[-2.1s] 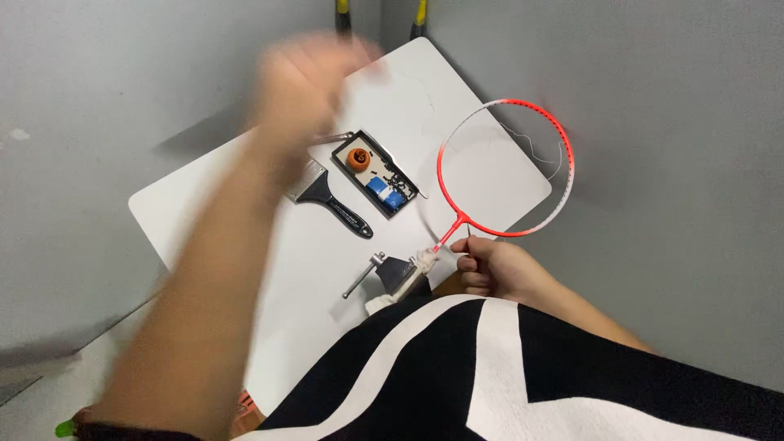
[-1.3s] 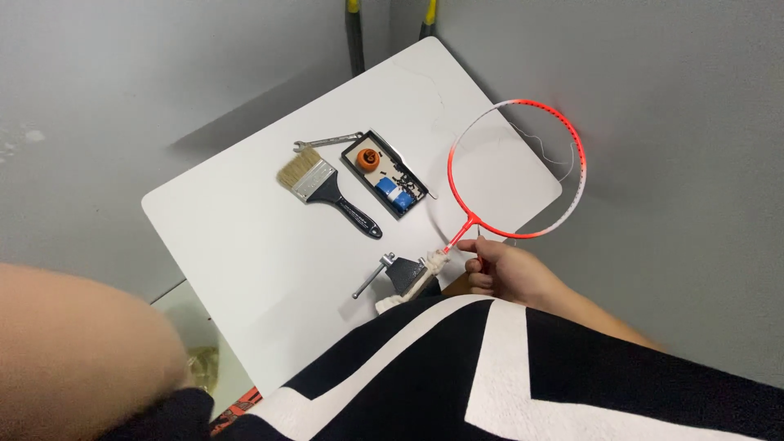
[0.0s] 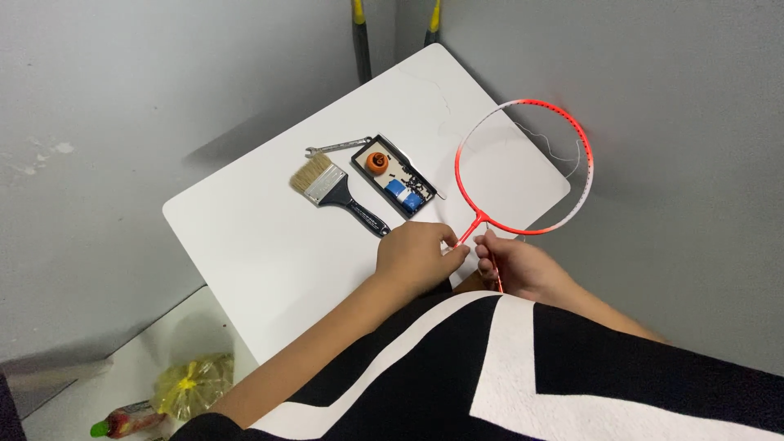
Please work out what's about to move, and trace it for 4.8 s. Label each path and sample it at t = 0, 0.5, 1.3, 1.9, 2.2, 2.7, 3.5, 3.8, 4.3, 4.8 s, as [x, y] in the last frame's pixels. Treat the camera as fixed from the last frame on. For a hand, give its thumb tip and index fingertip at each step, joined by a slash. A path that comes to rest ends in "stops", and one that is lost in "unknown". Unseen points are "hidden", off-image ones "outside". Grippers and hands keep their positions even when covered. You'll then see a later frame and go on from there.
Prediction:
red-handled awl: [495, 265] [488, 253] [489, 247] [492, 250] [494, 244] [497, 243] [491, 250] [475, 213] [443, 224] [446, 226]
left hand: [467, 251]/[451, 249] [466, 252]/[451, 250] [465, 250]/[451, 247] [466, 249]/[452, 247] [467, 248]/[452, 246] [465, 252]/[450, 249] [470, 239]/[451, 250] [465, 236]/[456, 250] [425, 233]/[412, 254] [427, 234]/[413, 255]
right hand: [485, 230]/[479, 243] [486, 236]/[465, 249] [489, 232]/[472, 241] [490, 231]/[473, 244] [491, 230]/[478, 243] [493, 246]/[490, 240] [488, 230]/[488, 209] [488, 196]/[475, 194] [502, 205]/[489, 200] [501, 206]/[489, 200]

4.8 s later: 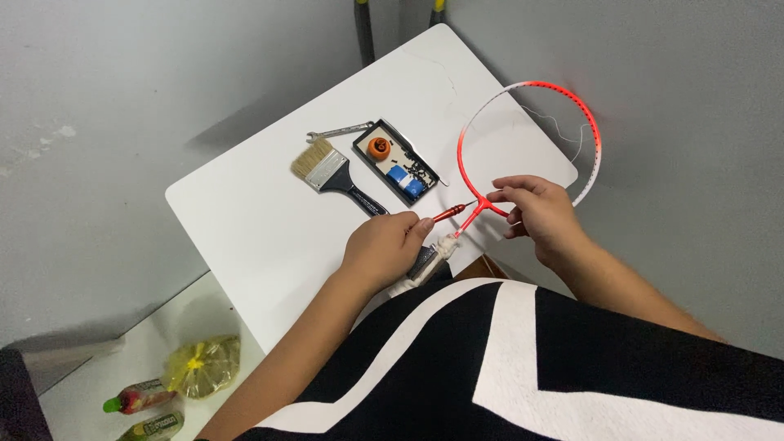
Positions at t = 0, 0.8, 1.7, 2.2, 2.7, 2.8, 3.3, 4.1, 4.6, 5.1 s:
left hand: [429, 222]/[415, 243] [432, 220]/[423, 232] [432, 211]/[420, 234] [434, 215]/[424, 234] [432, 214]/[422, 229] [435, 216]/[424, 233] [439, 210]/[425, 238] [455, 228]/[438, 232] stops
right hand: [505, 194]/[494, 187] [508, 196]/[495, 190] [509, 194]/[496, 187] [509, 192]/[495, 185] [510, 192]/[496, 185] [509, 193]/[495, 186] [507, 192]/[495, 185] [509, 193]/[497, 186] [506, 197]/[489, 194] [488, 190]/[486, 197]

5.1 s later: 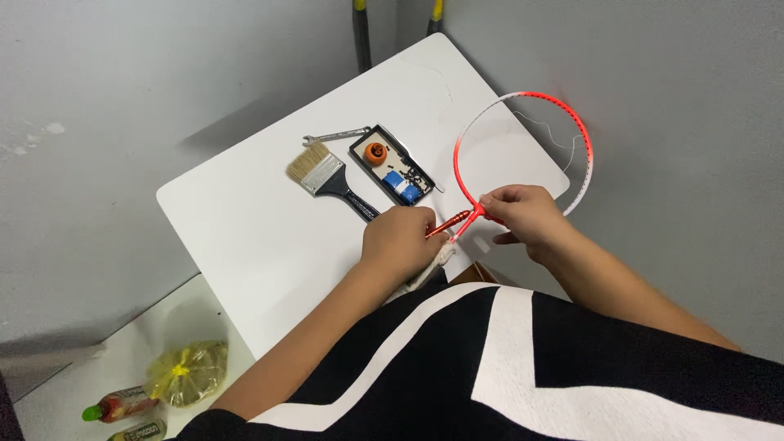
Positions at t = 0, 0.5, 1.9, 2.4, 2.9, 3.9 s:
left hand: [446, 237]/[429, 237] [450, 231]/[434, 226] [450, 229]/[437, 234] [451, 231]/[434, 228] [451, 234]/[434, 222] [448, 224]/[426, 237]

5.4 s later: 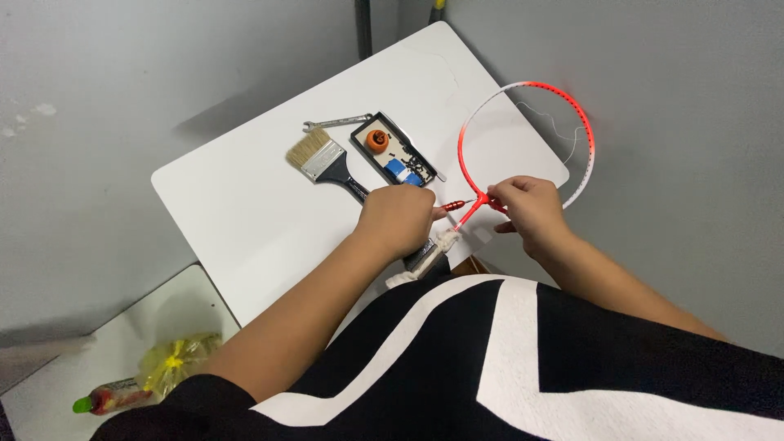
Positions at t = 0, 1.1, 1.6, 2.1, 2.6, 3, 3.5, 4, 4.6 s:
red-handled awl: [451, 206] [450, 200] [460, 195] [463, 191] [462, 190] [466, 187] [459, 191] [463, 190] [454, 197]
left hand: [445, 214]/[419, 220] [445, 210]/[420, 226] [459, 205]/[436, 214] [461, 199]/[436, 215] [468, 200]/[434, 212] [467, 196]/[434, 214] [464, 199]/[425, 222] [471, 201]/[436, 215] [464, 212]/[430, 219]

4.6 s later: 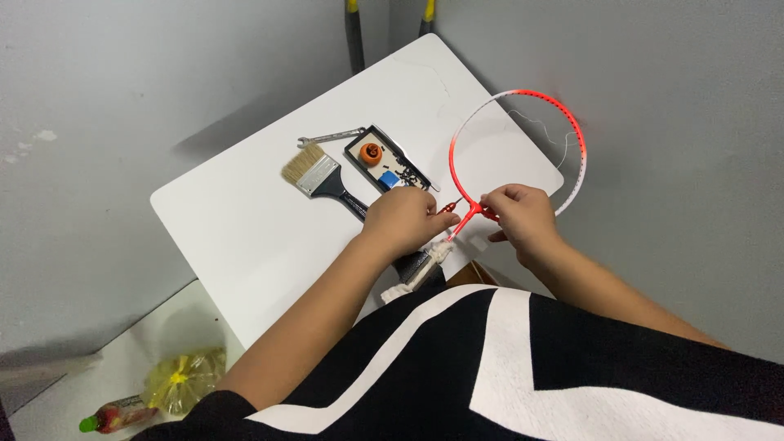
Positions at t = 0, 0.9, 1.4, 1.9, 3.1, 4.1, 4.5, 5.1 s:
red-handled awl: [447, 208] [450, 228] [544, 167] [555, 155] [567, 145] [568, 149] [548, 141] [536, 139]
white racket string: [559, 143] [559, 143] [559, 143] [559, 143] [547, 133] [540, 136] [526, 129] [521, 124]
left hand: [457, 224]/[424, 231] [454, 200]/[448, 232] [471, 225]/[454, 240] [473, 233]/[456, 243] stops
right hand: [486, 196]/[481, 205] [456, 220]/[441, 214] [538, 154]/[537, 162] [551, 143]/[551, 151] [557, 152]/[568, 155] [578, 154]/[569, 150] [548, 137]/[547, 133] [545, 132]/[541, 126]

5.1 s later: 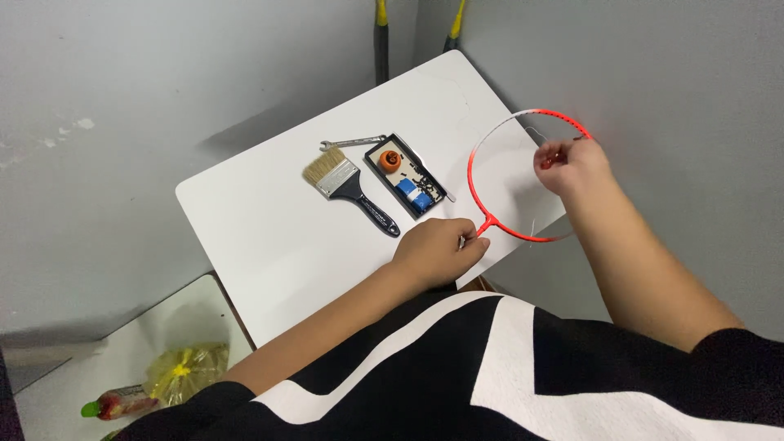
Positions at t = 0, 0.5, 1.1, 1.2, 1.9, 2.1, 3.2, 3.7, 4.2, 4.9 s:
red-handled awl: [554, 157] [556, 152] [579, 140] [579, 141] [577, 148] [575, 146] [577, 140] [529, 149] [544, 160] [557, 174]
white racket string: [544, 138] [542, 136] [549, 148] [550, 149] [551, 152] [548, 147] [547, 140] [539, 129] [545, 137] [574, 161]
right hand: [563, 151]/[559, 144] [570, 145]/[574, 150] [572, 151]/[575, 151] [567, 155]/[574, 155] [572, 152]/[569, 151] [558, 153]/[561, 154] [563, 150]/[566, 145] [561, 135]/[562, 133] [569, 151]/[570, 146] [551, 178]/[546, 175]

